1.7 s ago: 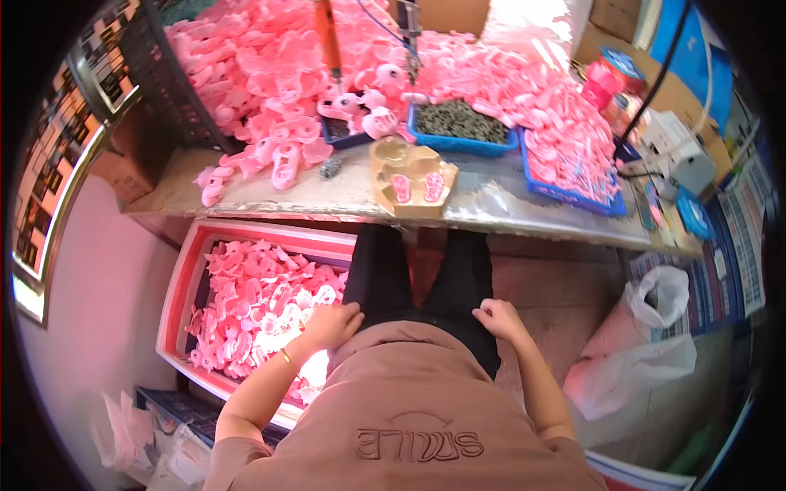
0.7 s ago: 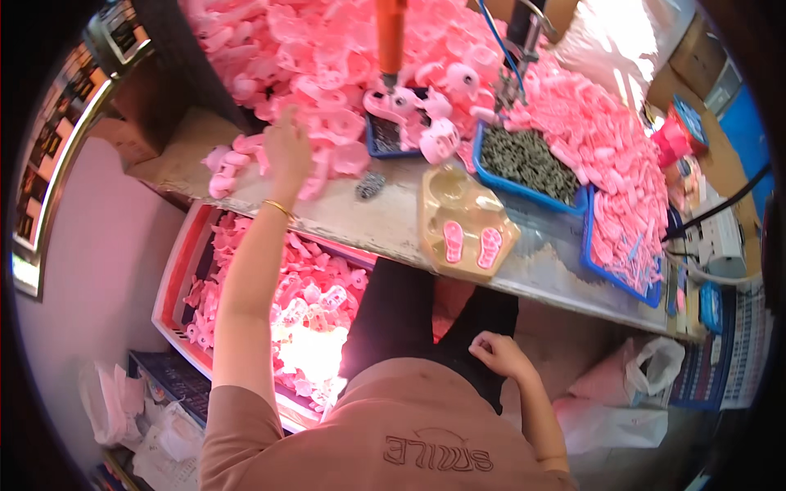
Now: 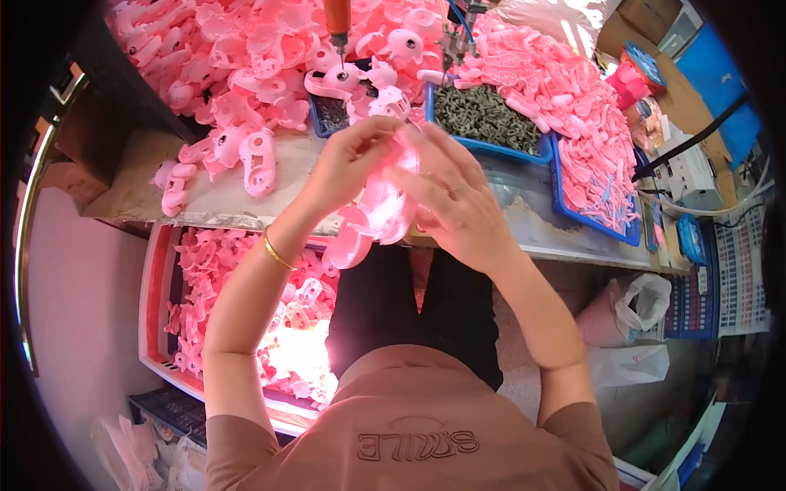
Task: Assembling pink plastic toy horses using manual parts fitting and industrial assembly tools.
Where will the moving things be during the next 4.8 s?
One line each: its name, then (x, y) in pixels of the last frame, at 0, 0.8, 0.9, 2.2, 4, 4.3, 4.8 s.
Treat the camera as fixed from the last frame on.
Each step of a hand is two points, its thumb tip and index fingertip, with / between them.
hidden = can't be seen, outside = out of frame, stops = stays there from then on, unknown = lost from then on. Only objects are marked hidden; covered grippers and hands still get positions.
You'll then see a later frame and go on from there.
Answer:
pink toy horse body shell: (375, 206) (433, 184) (433, 184) (438, 189) (425, 176) stops
light blue plastic link: hidden hidden hidden hidden (624, 188) (518, 204) (495, 203)
small dark grey plastic crank: hidden hidden hidden hidden (462, 201) (482, 197) (472, 204)
left hand: (386, 145)/(403, 127) (426, 224)/(424, 169) (428, 222)/(426, 166) (434, 221)/(435, 181) (459, 187)/(460, 187) (475, 181)/(472, 189) (466, 189)/(465, 194)
right hand: (425, 197)/(414, 159) (470, 220)/(473, 185) (468, 220)/(470, 187) (490, 179)/(493, 168) (607, 179)/(605, 185) (521, 205)/(525, 205) (491, 209)/(497, 210)

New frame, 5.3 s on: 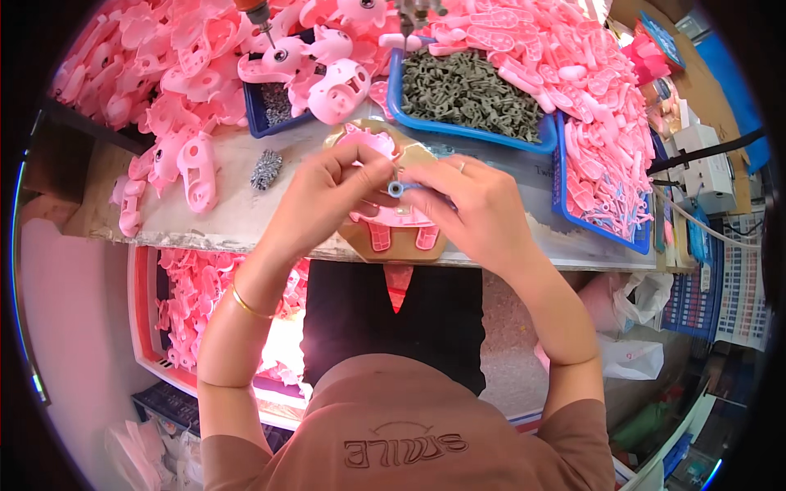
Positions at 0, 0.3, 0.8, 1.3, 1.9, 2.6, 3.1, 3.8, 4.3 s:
pink toy horse body shell: (391, 196) (391, 196) (375, 178) (392, 187) (384, 184) (384, 184) (384, 184) (396, 202) (374, 165)
orange electric screwdriver: (254, 10) (254, 10) (254, 10) (254, 10) (254, 10) outside (404, 3) (440, 37) (481, 57)
light blue plastic link: (410, 188) (390, 205) (386, 204) (396, 201) (416, 203) stops
small dark grey plastic crank: (395, 182) (375, 200) hidden hidden (367, 197) stops
left hand: (384, 166)/(388, 171) (336, 175)/(338, 164) (372, 235)/(374, 212) (368, 235)/(374, 210) (353, 202)/(352, 182) (291, 114)/(287, 114) (323, 146)/(323, 134) (391, 205)/(388, 186) (415, 223)/(413, 203)
right hand: (414, 203)/(411, 180) (394, 211)/(391, 193) (400, 212)/(397, 198) (423, 203)/(430, 197) (269, 28)/outside (298, 23)/outside (339, 61)/(321, 41) (335, 100)/(337, 61) (381, 113)/(361, 70)

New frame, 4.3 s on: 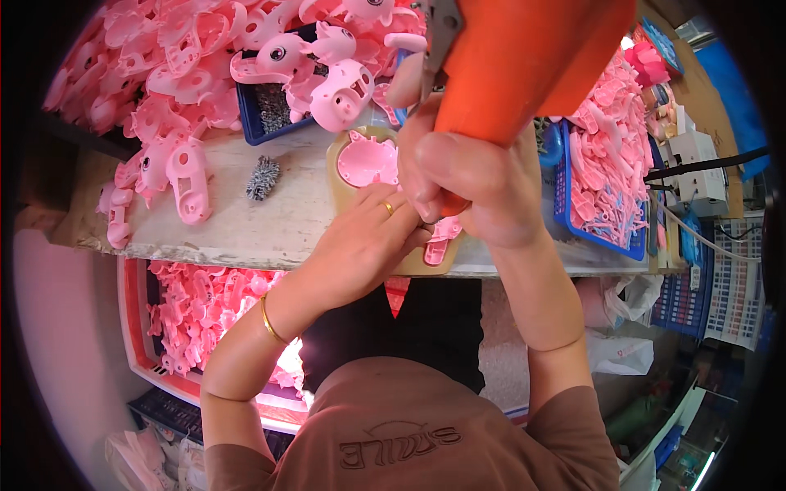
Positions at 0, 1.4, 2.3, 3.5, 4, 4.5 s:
pink toy horse body shell: (383, 178) (409, 199) (411, 197) (413, 206) stops
orange electric screwdriver: (516, 80) (516, 87) (473, 66) hidden outside outside
left hand: (424, 237)/(423, 218) (421, 243)/(418, 215) (419, 242)/(418, 211) (399, 254)/(401, 217) (398, 254)/(399, 218) (391, 253)/(392, 223)
right hand: (419, 145)/(389, 86) (456, 132)/(441, 102) (414, 115)/(410, 77) outside outside outside

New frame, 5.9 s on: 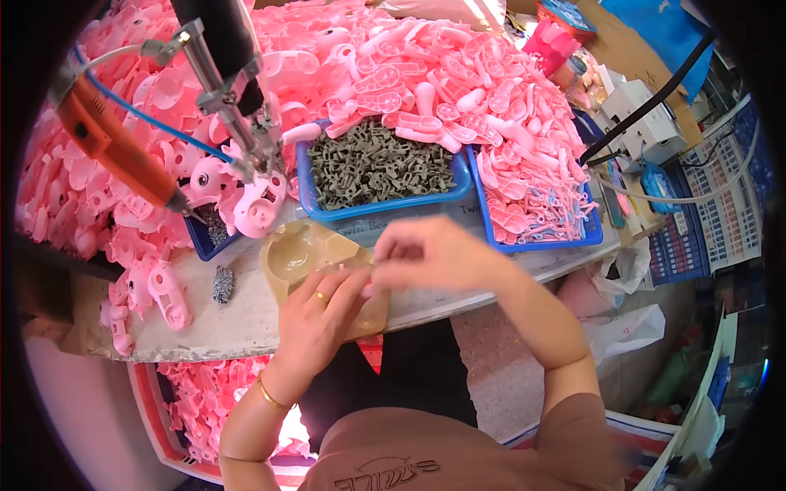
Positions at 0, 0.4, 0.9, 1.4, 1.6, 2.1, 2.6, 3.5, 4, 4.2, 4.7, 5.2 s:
pink toy horse body shell: (158, 290) (158, 290) (158, 290) (158, 290) (158, 284) (275, 317) (303, 318) (318, 277) (333, 277) stops
pink toy horse leg: (368, 290) (355, 296) (363, 289) (367, 311) stops
pink toy horse leg: hidden hidden (345, 260) (325, 311) (330, 322) stops
left hand: (353, 302)/(363, 268) (361, 331)/(367, 307) (371, 337)/(376, 314) (201, 319)/(170, 304) (195, 315)/(162, 303) (294, 370)/(267, 341) unknown
right hand: (385, 257)/(389, 246) (442, 119)/(441, 111) (360, 237)/(359, 225) (337, 290)/(330, 277) (335, 292)/(330, 281) (307, 330)/(293, 286) (339, 341)/(324, 297) (354, 325)/(323, 299) (382, 290)/(361, 257) (384, 292)/(362, 256) stops

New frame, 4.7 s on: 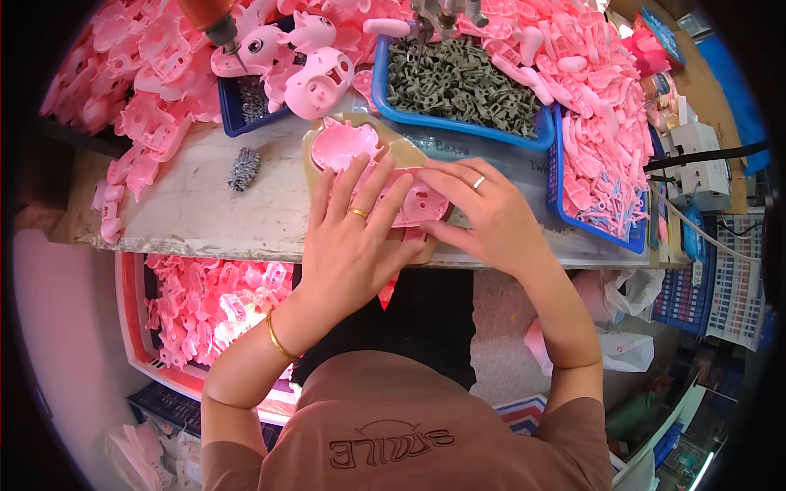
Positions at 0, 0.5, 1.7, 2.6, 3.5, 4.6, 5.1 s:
pink toy horse body shell: (388, 188) (388, 189) (387, 187) (372, 178) stops
pink plastic link: hidden hidden hidden hidden hidden (434, 196) (410, 219)
small dark grey plastic crank: hidden hidden hidden (414, 198) (402, 202) (405, 198) (392, 213)
left hand: (408, 245)/(406, 176) (414, 249)/(409, 172) (411, 245)/(397, 171) (405, 178)/(416, 175) (394, 198)/(409, 184) (395, 176)/(403, 183) (387, 191)/(395, 201)
right hand: (432, 224)/(423, 175) (431, 227)/(423, 174) (479, 99)/(487, 86) (437, 211)/(431, 185) (618, 190)/(618, 189) (453, 214)/(464, 209) (422, 230)/(420, 206)

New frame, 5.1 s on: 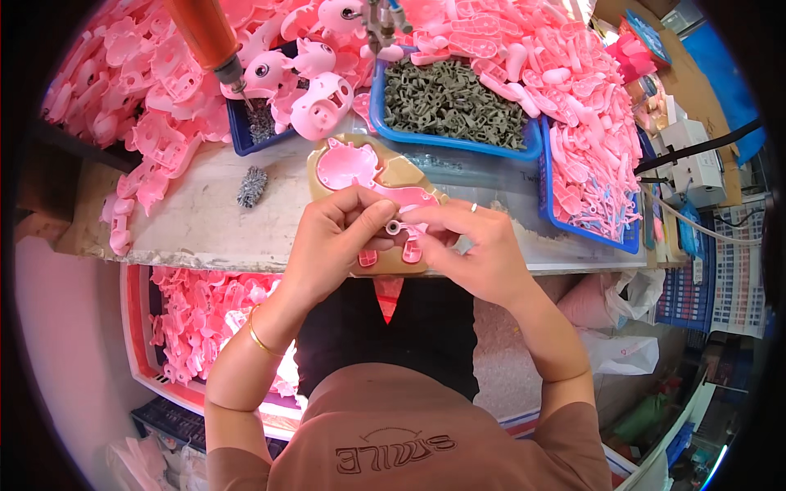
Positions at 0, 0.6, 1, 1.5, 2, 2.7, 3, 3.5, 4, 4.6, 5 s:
pink toy horse body shell: (378, 194) (378, 194) (362, 194) (376, 203) (377, 201) (370, 200) (370, 200) (370, 200) (370, 200) (381, 213) (365, 191)
orange electric screwdriver: (204, 34) (204, 34) (204, 34) (204, 34) (204, 34) (247, 9) (281, 28) (310, 32) (336, 36) (424, 58) (468, 70)
pink plastic link: (409, 228) (369, 217) (366, 215) (382, 215) (384, 212) (376, 212) (376, 212) (376, 212) (376, 212) (376, 212) hidden
small dark grey plastic crank: (393, 225) (355, 214) hidden hidden hidden (352, 214) (352, 214) (352, 214) (352, 214) hidden hidden
left hand: (387, 204)/(395, 214) (321, 192)/(325, 182) (362, 248)/(360, 226) (364, 254)/(363, 225) (368, 254)/(365, 223) (258, 125)/(254, 121) (263, 125)/(263, 124) (268, 126)/(264, 122) (278, 133)/(275, 128) (392, 220)/(378, 212) (404, 239)/(394, 229)
right hand: (421, 240)/(418, 218) (379, 225)/(379, 211) (382, 221)/(381, 212) (413, 223)/(419, 216) (413, 217)/(418, 211) outside outside (235, 20)/outside (273, 24)/(283, 5) (330, 104)/(328, 104) (365, 124)/(342, 82)

